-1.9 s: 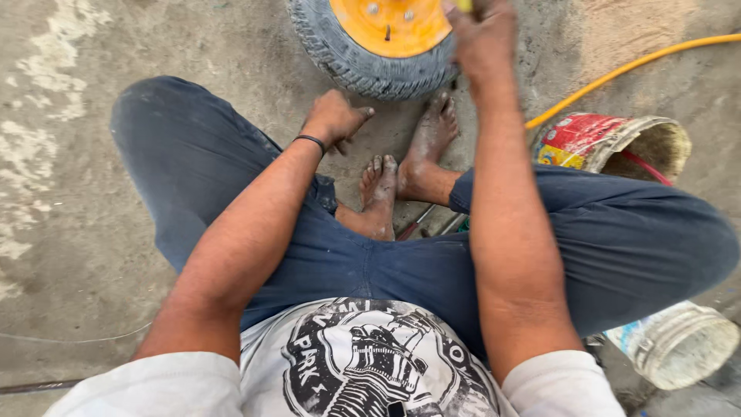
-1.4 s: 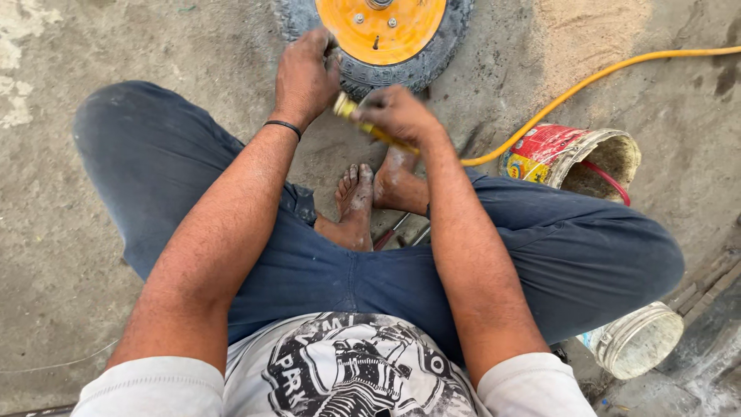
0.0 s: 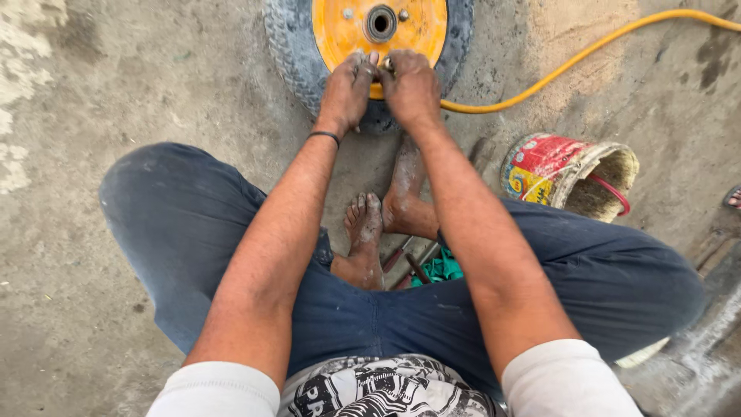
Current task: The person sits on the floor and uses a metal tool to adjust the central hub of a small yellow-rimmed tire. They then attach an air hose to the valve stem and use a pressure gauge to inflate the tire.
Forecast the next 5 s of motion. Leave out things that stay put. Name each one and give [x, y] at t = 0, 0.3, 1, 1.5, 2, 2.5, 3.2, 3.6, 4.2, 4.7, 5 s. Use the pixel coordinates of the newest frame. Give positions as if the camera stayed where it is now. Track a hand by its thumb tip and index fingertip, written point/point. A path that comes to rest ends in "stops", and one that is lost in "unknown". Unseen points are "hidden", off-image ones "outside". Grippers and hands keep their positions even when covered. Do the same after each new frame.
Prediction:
yellow air hose: [562, 72] [563, 78] [573, 83] [566, 90] [568, 94] [574, 104] [569, 112] stops
left hand: [371, 63]/[369, 78] [371, 67]/[366, 73] [384, 73]/[368, 67] [378, 70]/[369, 66] stops
right hand: [380, 69]/[391, 55] [381, 79]/[385, 73] [372, 82]/[382, 70] [368, 86]/[383, 67] [370, 90]/[386, 69] [370, 85]/[382, 76] [371, 88]/[384, 79] [371, 87]/[382, 82] [370, 87]/[384, 76] [372, 88]/[383, 83] [371, 87]/[381, 84]

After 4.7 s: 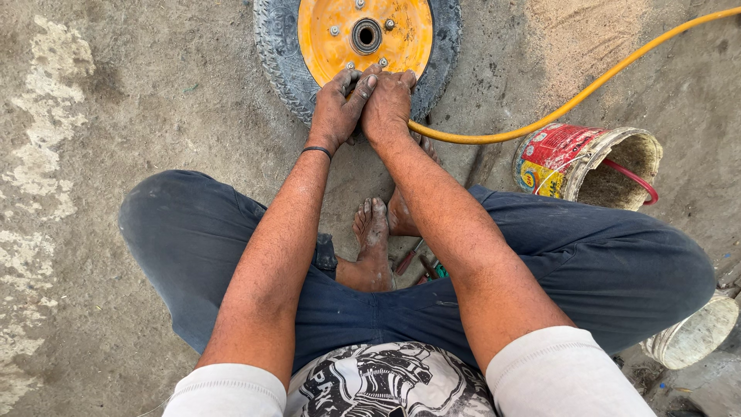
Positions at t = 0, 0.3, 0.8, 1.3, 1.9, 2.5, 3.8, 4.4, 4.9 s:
yellow air hose: [575, 101] [580, 98] [577, 101] [576, 101] [568, 105] [549, 102] stops
pressure gauge with red hose: [633, 177] [633, 177] [633, 177] [633, 177] [633, 177] [633, 177] [612, 162] outside [334, 128]
left hand: [373, 79]/[366, 77] [373, 81]/[365, 80] [373, 78]/[365, 77] [373, 80]/[365, 78] [372, 78]/[364, 76] [378, 80]/[378, 69] [368, 128]/[360, 99] [306, 12]/outside [277, 71]/[319, 89]
right hand: [375, 97]/[385, 91] [374, 96]/[383, 92] [373, 94]/[382, 89] [372, 96]/[383, 87] [370, 94]/[380, 89] [412, 168]/[430, 146] [623, 185]/[637, 189] [644, 118]/[650, 119] [402, 130]/[427, 101]

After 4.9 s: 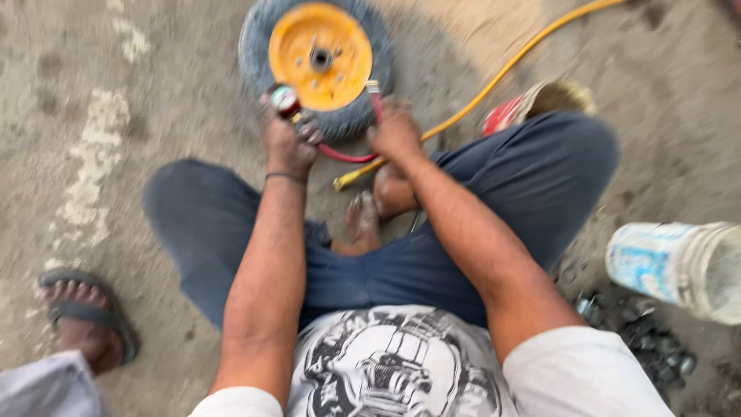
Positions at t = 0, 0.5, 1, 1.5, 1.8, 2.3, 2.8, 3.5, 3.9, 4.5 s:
yellow air hose: [484, 93] [484, 93] [484, 93] [484, 93] [484, 93] [488, 98] [477, 109] [524, 72] [531, 72] [518, 68]
pressure gauge with red hose: [313, 137] [325, 154] [325, 150] [327, 156] [318, 152] [252, 130] [236, 132] [253, 133] stops
left hand: [259, 92]/[293, 100] [306, 105]/[318, 117] [325, 115]/[319, 112] [327, 119]/[319, 115] [325, 110]/[315, 102] [270, 121]/[267, 114] [253, 113]/[244, 119] [253, 120]/[243, 123] [255, 125]/[244, 129] [254, 121]/[241, 112]
right hand: [366, 125]/[381, 99] [364, 70]/[363, 71] [329, 92]/[338, 93] [340, 94]/[343, 90] [352, 97]/[365, 93] [344, 194]/[347, 187] [340, 204]/[338, 199] [324, 89]/[336, 86] [326, 94]/[336, 89] [325, 125]/[345, 128]

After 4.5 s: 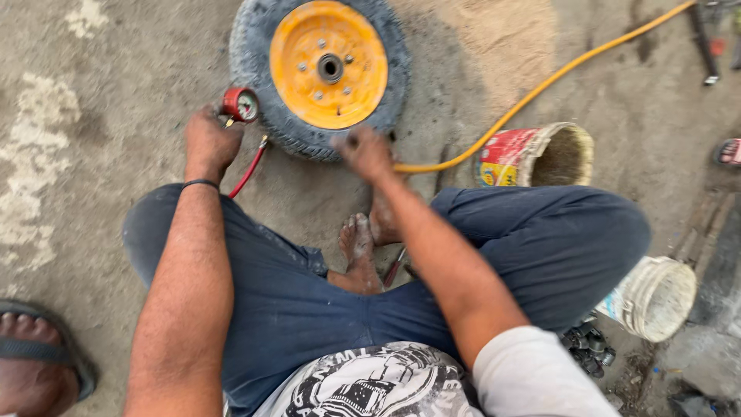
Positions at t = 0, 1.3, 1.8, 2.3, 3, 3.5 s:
small tire with yellow rim: [324, 70] [324, 70] [324, 70] [324, 70] [324, 64] outside
yellow air hose: [527, 98] [504, 114] stops
pressure gauge with red hose: [235, 133] [327, 164] [328, 156] [327, 150] [601, 146] [577, 191]
left hand: [242, 125]/[225, 111] [332, 134]/[334, 123] [327, 134]/[329, 131] [331, 125]/[332, 122] [325, 146]/[319, 148] [85, 15]/outside
right hand: [326, 140]/[346, 142] [339, 95]/[347, 93] [334, 108]/[340, 101] [360, 133]/[374, 114] [614, 140]/[627, 134] [603, 120]/[618, 122]

